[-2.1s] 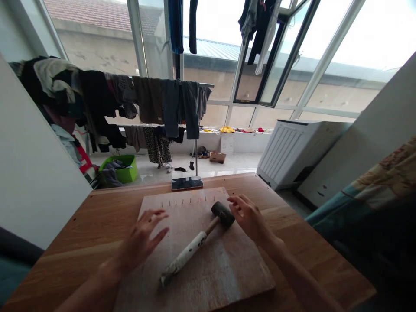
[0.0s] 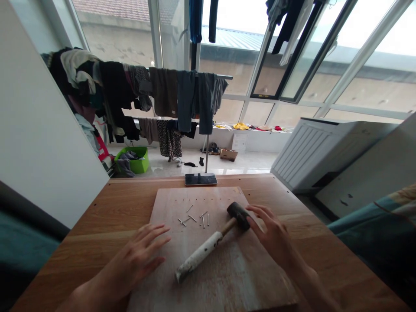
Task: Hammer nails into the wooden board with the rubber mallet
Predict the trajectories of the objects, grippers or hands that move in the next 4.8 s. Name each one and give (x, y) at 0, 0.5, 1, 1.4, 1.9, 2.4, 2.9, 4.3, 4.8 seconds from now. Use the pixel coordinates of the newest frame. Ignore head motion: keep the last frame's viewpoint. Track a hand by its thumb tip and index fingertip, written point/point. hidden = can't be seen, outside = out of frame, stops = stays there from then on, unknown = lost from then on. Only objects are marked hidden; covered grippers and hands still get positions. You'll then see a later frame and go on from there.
wooden board: (207, 247) (175, 253) (116, 265) (194, 246) (212, 244) stops
rubber mallet: (215, 238) (215, 238) (215, 238) (215, 238) (215, 238) (263, 245) (265, 233) (260, 217) (256, 225)
left hand: (160, 255)/(172, 238) (106, 268)/(119, 241) (49, 258)/(50, 248) (135, 258)/(139, 242) (212, 222)/(219, 208) (214, 223)/(214, 211) (243, 229)/(248, 218) (232, 194)/(235, 192) (229, 189)/(229, 187)
right hand: (248, 220)/(244, 212) (235, 245)/(232, 229) (189, 279)/(181, 252) (251, 246)/(247, 236) (229, 225)/(224, 221) (250, 228)/(255, 223) (251, 214)/(250, 204) (249, 200)/(246, 200) (243, 209)/(240, 206)

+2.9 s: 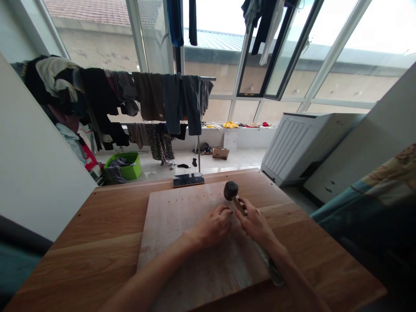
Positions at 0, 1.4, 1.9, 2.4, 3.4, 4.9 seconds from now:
rubber mallet: (249, 225) (243, 211) (240, 219) stops
left hand: (229, 224)/(233, 214) (219, 192)/(222, 190) (216, 187)/(216, 185) (218, 190)/(218, 187) (218, 193)/(222, 193) (210, 207)/(212, 209)
right hand: (236, 209)/(235, 200) (233, 196)/(232, 196) (229, 205)/(226, 203) (232, 204)/(229, 203) stops

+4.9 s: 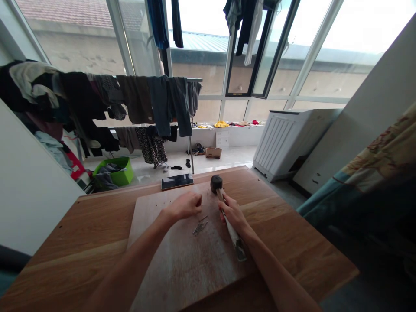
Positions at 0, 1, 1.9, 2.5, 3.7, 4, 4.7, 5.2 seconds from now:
rubber mallet: (227, 215) (226, 214) (221, 216) (220, 217) (212, 220) (211, 222) (211, 223) (215, 219)
metal nail: (200, 206) (199, 191) hidden hidden hidden hidden hidden hidden
left hand: (198, 208)/(200, 210) (199, 194)/(201, 190) (203, 209)/(202, 207) (190, 198)/(192, 198) (192, 196)/(194, 197) (191, 196)/(195, 195) (190, 197)/(193, 198) (198, 211)/(195, 210)
right hand: (218, 202)/(218, 204) (218, 201)/(217, 201) (213, 203)/(210, 198) (213, 204)/(210, 198) (205, 208)/(200, 202) (203, 209)/(198, 198) (202, 211)/(198, 201) (207, 205)/(203, 196)

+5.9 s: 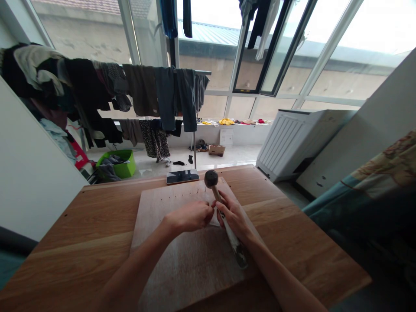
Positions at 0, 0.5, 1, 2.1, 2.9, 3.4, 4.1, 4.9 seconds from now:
rubber mallet: (224, 217) (225, 217) (225, 232) (211, 221) (205, 225) (207, 225) (218, 216) (215, 218)
metal nail: (212, 211) (190, 192) stops
metal nail: hidden hidden hidden hidden hidden hidden (208, 215) (182, 192)
left hand: (205, 220)/(206, 226) (188, 194)/(191, 196) (187, 193)/(190, 195) (191, 193)/(192, 193) (188, 194)/(190, 195) (188, 194)/(190, 194) (204, 225)/(204, 228) (180, 195)/(182, 196)
right hand: (217, 201)/(213, 191) (216, 201)/(214, 191) (208, 220)/(207, 221) (201, 199)/(200, 200) (195, 208)/(191, 201) (196, 206)/(192, 200) (214, 194)/(213, 197) (209, 196)/(210, 200)

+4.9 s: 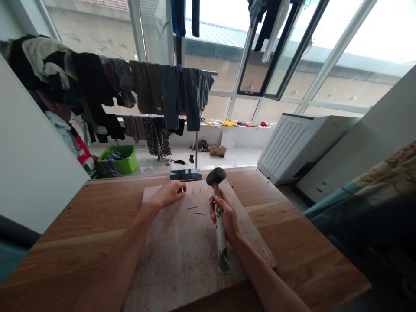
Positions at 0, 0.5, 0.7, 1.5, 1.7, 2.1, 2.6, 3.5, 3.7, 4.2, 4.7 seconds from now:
rubber mallet: (219, 218) (216, 220) (212, 221) (200, 221) (198, 223) (199, 223) (213, 213) stops
metal nail: (192, 208) (192, 208) (192, 208) hidden hidden hidden hidden hidden (192, 209) (190, 208) (176, 191)
left hand: (183, 193)/(185, 194) (186, 194)/(188, 195) (186, 193)/(187, 194) (186, 193)/(186, 194) (184, 193)/(187, 193) (186, 194)/(187, 194) (197, 213)/(195, 207) (191, 214)/(196, 212) (185, 209)/(189, 206) (184, 210)/(186, 210) (173, 198)/(176, 196)
right hand: (214, 195)/(214, 199) (208, 205)/(207, 199) (202, 199)/(201, 200) (193, 202)/(190, 201) (190, 204)/(187, 201) (190, 204)/(187, 199) (212, 193)/(211, 196) (210, 194)/(209, 197) stops

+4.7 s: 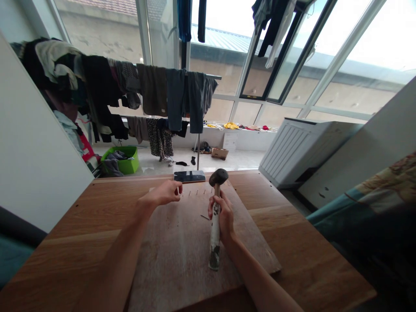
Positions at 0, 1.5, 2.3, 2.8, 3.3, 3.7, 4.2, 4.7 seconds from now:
rubber mallet: (216, 217) (201, 224) (220, 221) (237, 235) (239, 235) (236, 233) (233, 232) (203, 219)
metal nail: (204, 218) hidden hidden (205, 212) (184, 194) (174, 195) stops
right hand: (215, 196)/(215, 200) (192, 205)/(188, 202) (217, 193)/(216, 192) (220, 214)/(219, 218) (222, 215)/(220, 218) (222, 216)/(220, 216) (218, 212)/(216, 216) (188, 199)/(188, 202)

